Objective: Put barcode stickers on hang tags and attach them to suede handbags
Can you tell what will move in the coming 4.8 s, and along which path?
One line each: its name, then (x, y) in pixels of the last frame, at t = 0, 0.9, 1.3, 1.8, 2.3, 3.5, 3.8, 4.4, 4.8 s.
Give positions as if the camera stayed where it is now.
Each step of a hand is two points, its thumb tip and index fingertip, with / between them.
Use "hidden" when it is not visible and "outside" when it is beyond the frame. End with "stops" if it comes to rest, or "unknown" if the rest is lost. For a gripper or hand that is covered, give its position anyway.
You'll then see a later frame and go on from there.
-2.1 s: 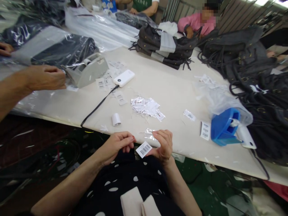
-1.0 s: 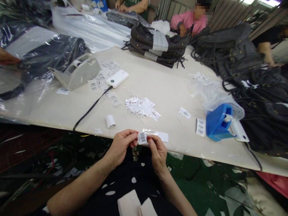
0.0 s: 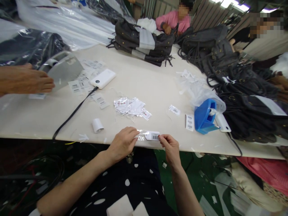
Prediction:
white hang tag with string: (152, 136) (152, 135) (152, 135) (152, 135) (152, 135) (151, 136) (148, 135) (148, 135) (145, 135)
left hand: (137, 139)/(141, 135) (145, 143)/(151, 140) (145, 142)/(152, 139) (145, 142)/(152, 138) (145, 142)/(152, 139) (142, 139)/(144, 127) (142, 139)/(143, 130) stops
right hand: (159, 137)/(158, 141) (157, 135)/(156, 138) (157, 134)/(156, 138) (157, 135)/(156, 138) (157, 136)/(158, 134) (160, 143)/(161, 135) (150, 142)/(151, 134) (153, 140)/(154, 133) (149, 140)/(147, 132)

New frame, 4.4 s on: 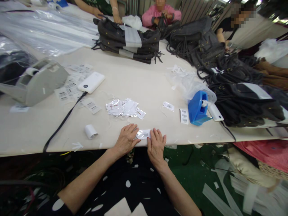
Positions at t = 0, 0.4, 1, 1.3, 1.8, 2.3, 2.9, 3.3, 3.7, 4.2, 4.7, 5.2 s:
white barcode sticker: (146, 134) (146, 134) (145, 135) (144, 136) (152, 131) (168, 108) stops
white hang tag with string: (144, 134) (141, 134) (142, 136) (142, 136) (151, 131) (167, 107) stops
white hang tag with string: hidden hidden hidden hidden hidden hidden hidden (116, 105) (113, 100) (140, 125) (142, 129) (140, 131)
left hand: (138, 139)/(140, 130) (139, 139)/(140, 131) (139, 139)/(140, 133) (132, 137)/(132, 138) (130, 128)/(130, 134) (129, 132)/(129, 130) (118, 105)/(115, 102) (116, 107)/(112, 103) (115, 101)/(112, 102) (140, 128)/(139, 131) (141, 131)/(139, 132) (141, 130)/(142, 131)
right hand: (150, 139)/(150, 131) (146, 139)/(144, 131) (143, 139)/(143, 134) (147, 136)/(147, 132) (159, 131)/(160, 128) (171, 106)/(172, 105) (148, 121)/(145, 119) (148, 121)/(145, 119) (150, 119)/(149, 117) (146, 119)/(146, 119) (141, 127)/(141, 129) (147, 128)/(144, 129)

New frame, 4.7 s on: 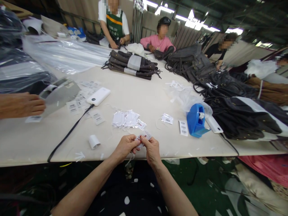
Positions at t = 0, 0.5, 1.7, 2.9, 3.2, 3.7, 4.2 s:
white hang tag with string: (143, 139) (141, 141) (148, 144) (150, 144) (149, 144) (149, 144) hidden
small sheet of barcode stickers: (183, 128) (183, 128) (183, 128) (184, 127) (183, 127) (183, 127) (151, 139)
left hand: (142, 141)/(140, 143) (141, 140)/(143, 141) (140, 146)/(143, 145) (136, 149)/(144, 146) (136, 149)/(144, 146) (137, 151)/(144, 145) (155, 142)/(156, 140)
right hand: (142, 137)/(142, 139) (148, 138)/(145, 140) (158, 148)/(154, 149) (182, 130)/(189, 129) (182, 131)/(188, 129) (181, 131)/(189, 127) (153, 152)/(160, 141)

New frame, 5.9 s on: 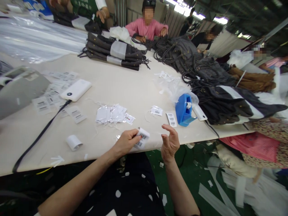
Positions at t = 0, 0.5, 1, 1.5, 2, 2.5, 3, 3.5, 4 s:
small sheet of barcode stickers: (141, 142) (139, 119) stops
white barcode sticker: (144, 133) (156, 145) (143, 141) (142, 142) (140, 143) (141, 143) (143, 146) (141, 147) (141, 149)
left hand: (143, 137)/(142, 140) (149, 131)/(149, 137) (145, 139)/(142, 143) (142, 141)/(139, 145) (141, 142)/(138, 146) (142, 142)/(138, 146) (143, 144)/(139, 148) (139, 144)/(139, 149) (140, 146)/(139, 151)
right hand: (163, 134)/(164, 129) (157, 146)/(165, 138) (156, 141)/(154, 134) (162, 137)/(160, 139) (168, 140)/(167, 142) (170, 143)/(170, 142) (170, 141)/(174, 138) (162, 144)/(159, 143) (149, 143)/(148, 146)

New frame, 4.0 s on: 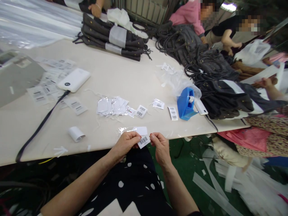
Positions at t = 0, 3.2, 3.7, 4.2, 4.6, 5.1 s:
white barcode sticker: (144, 141) (135, 132) (137, 132) (137, 127) (137, 122) (139, 129)
left hand: (143, 138)/(143, 142) (131, 132)/(133, 133) (132, 132)/(134, 134) unknown

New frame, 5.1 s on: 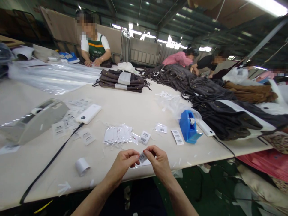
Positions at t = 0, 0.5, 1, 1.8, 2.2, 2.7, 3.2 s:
white barcode sticker: (143, 157) (148, 156) (146, 157) (141, 161) (137, 156) (147, 154) (144, 159)
left hand: (140, 157)/(142, 158) (139, 164)/(144, 160) (139, 165)/(142, 166) (140, 161)/(141, 158) (135, 155)/(134, 155) (136, 159)/(136, 153) (138, 167)/(143, 165)
right hand: (146, 150)/(145, 154) (153, 152)/(152, 154) (150, 154)/(148, 156) (146, 160)/(142, 160) (148, 158)/(149, 153) (149, 157)/(151, 157) (147, 158)/(150, 159)

